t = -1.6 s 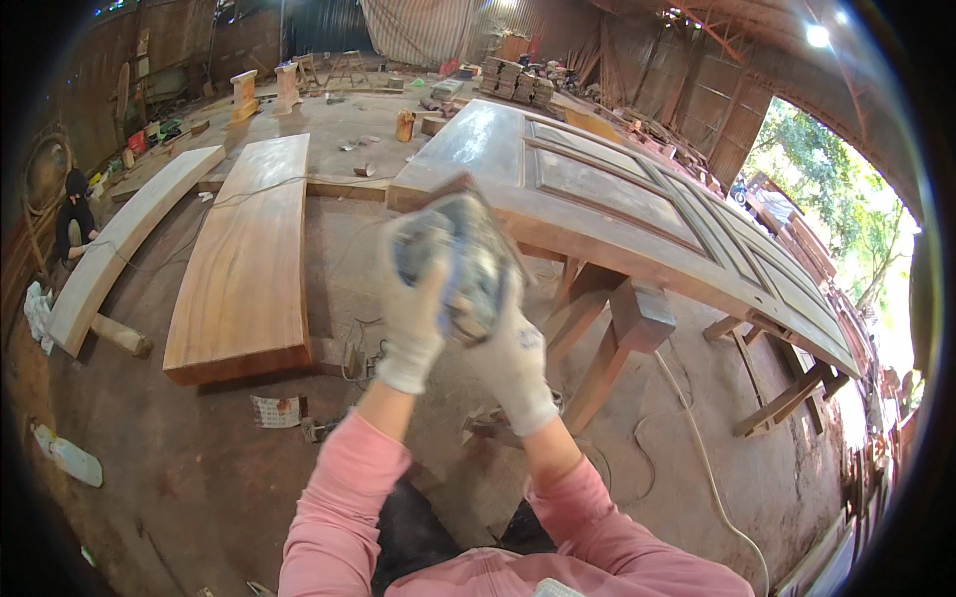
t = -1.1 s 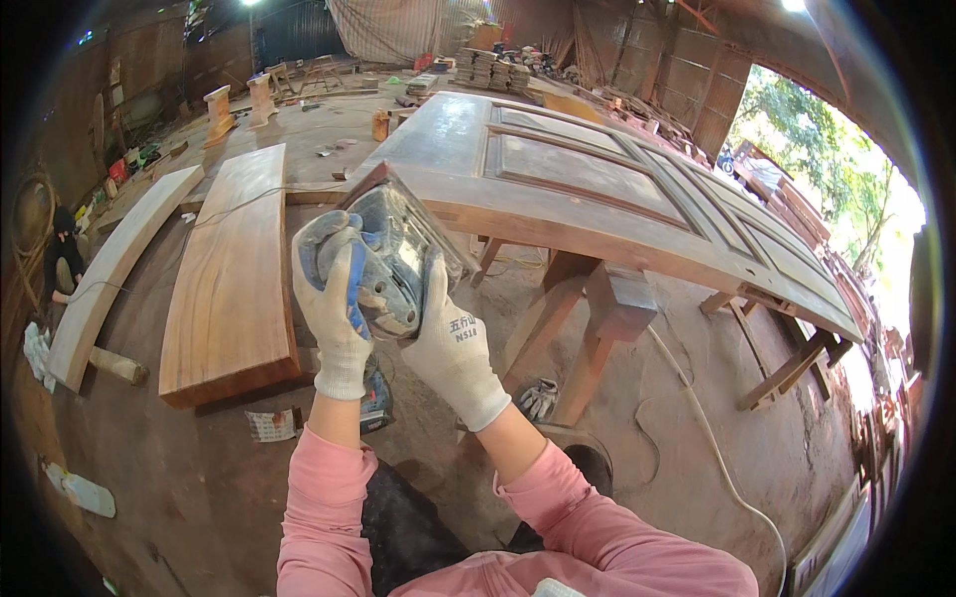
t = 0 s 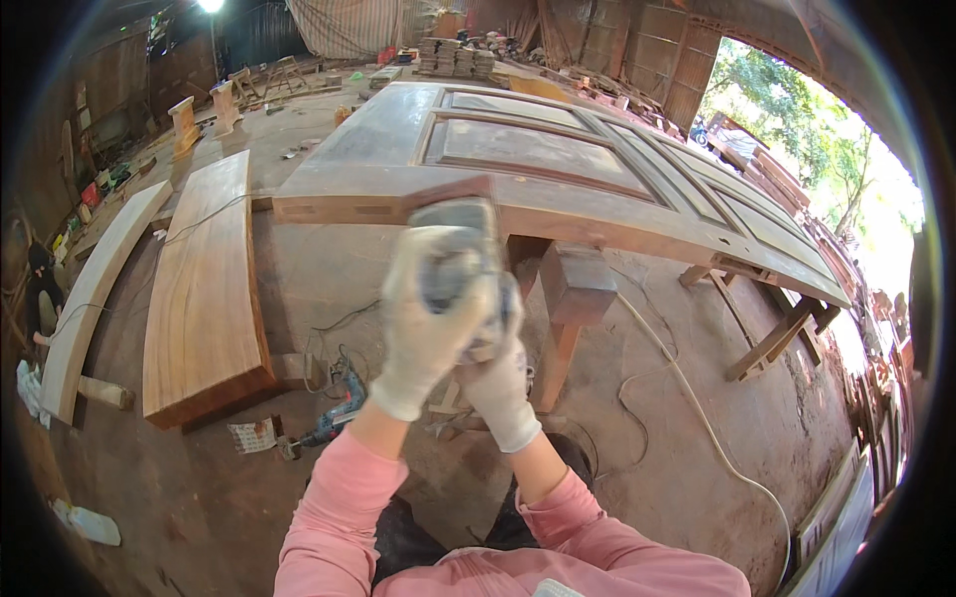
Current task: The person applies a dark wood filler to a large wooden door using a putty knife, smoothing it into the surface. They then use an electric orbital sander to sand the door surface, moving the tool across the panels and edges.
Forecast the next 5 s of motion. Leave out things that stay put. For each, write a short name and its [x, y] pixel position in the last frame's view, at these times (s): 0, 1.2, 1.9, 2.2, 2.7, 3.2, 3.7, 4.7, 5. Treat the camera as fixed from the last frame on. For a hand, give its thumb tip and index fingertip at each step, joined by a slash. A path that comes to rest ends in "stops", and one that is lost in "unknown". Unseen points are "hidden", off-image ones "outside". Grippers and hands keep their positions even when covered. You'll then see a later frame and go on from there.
dusty blue electric sander: [453, 261] [501, 195] [493, 233] [528, 304] [737, 445] [689, 427] [676, 436] [759, 320] [773, 329]
left hand: [479, 275]/[467, 240] [533, 205]/[519, 167] [498, 232]/[496, 198] [559, 328]/[571, 286] [622, 254]/[628, 230] [552, 244]/[543, 245] [503, 274]/[497, 251] [774, 327]/[746, 327] [782, 340]/[761, 334]
right hand: [446, 343]/[515, 279] [464, 286]/[524, 233] [459, 307]/[535, 252] [499, 384]/[550, 321] [695, 484]/[706, 473] [663, 462]/[679, 448] [662, 459]/[667, 457] [773, 347]/[765, 318] [786, 350]/[775, 324]

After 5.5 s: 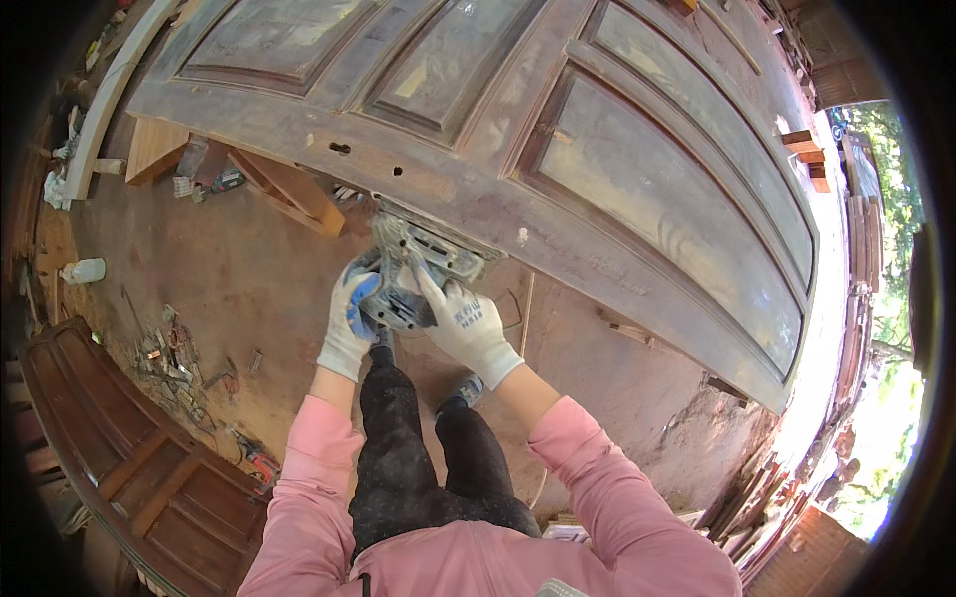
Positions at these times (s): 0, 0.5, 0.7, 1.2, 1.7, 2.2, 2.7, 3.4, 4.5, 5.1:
dusty blue electric sander: [418, 269] [448, 284] [418, 272] [502, 309] [439, 286] [628, 372] [591, 360] [622, 376] [599, 368] [704, 415]
left hand: [378, 279]/[387, 255] [408, 291]/[413, 270] [384, 280]/[391, 255] [474, 318]/[473, 295] [397, 290]/[407, 267] [609, 380]/[607, 359] [565, 360]/[564, 340] [601, 375]/[602, 353] [564, 355]/[562, 328] [678, 401]/[686, 400]
right hand: [436, 326]/[428, 265] [462, 345]/[458, 284] [442, 336]/[436, 272] [518, 359]/[517, 304] [460, 338]/[444, 279] [634, 410]/[635, 369] [604, 396]/[597, 354] [637, 407]/[632, 378] [630, 398]/[622, 371] [720, 428]/[717, 414]

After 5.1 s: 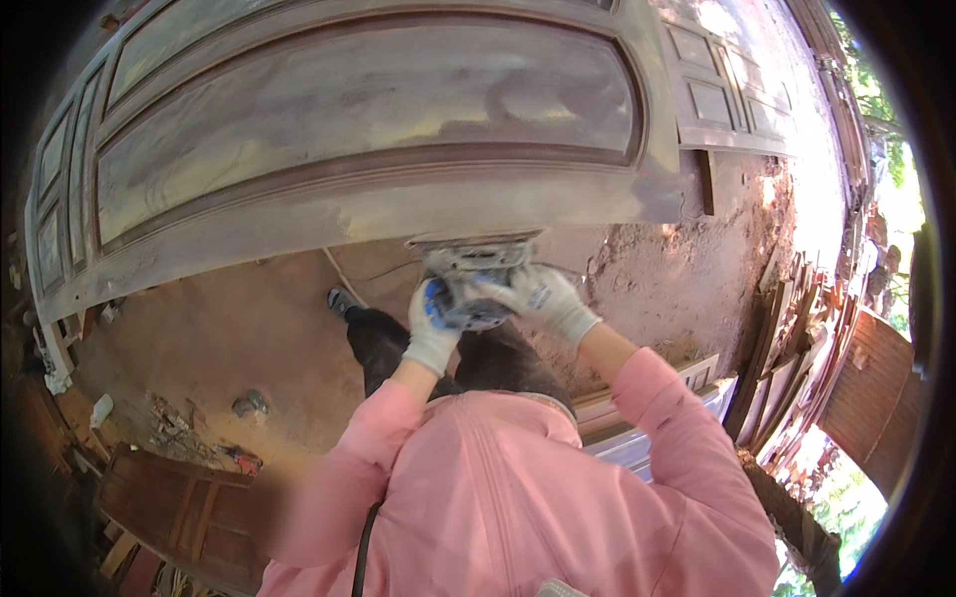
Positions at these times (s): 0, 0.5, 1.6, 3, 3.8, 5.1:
dusty blue electric sander: [472, 282] [401, 283] [580, 273] [623, 270] [556, 279] [660, 221]
left hand: [424, 278]/[439, 271] [363, 284]/[376, 271] [583, 272]/[573, 258] [616, 271]/[607, 261] [552, 281]/[540, 258] [660, 241]/[663, 194]
right hand: [514, 293]/[471, 279] [445, 303]/[401, 283] [607, 285]/[580, 268] [644, 282]/[617, 269] [583, 296]/[553, 278] [662, 226]/[656, 190]

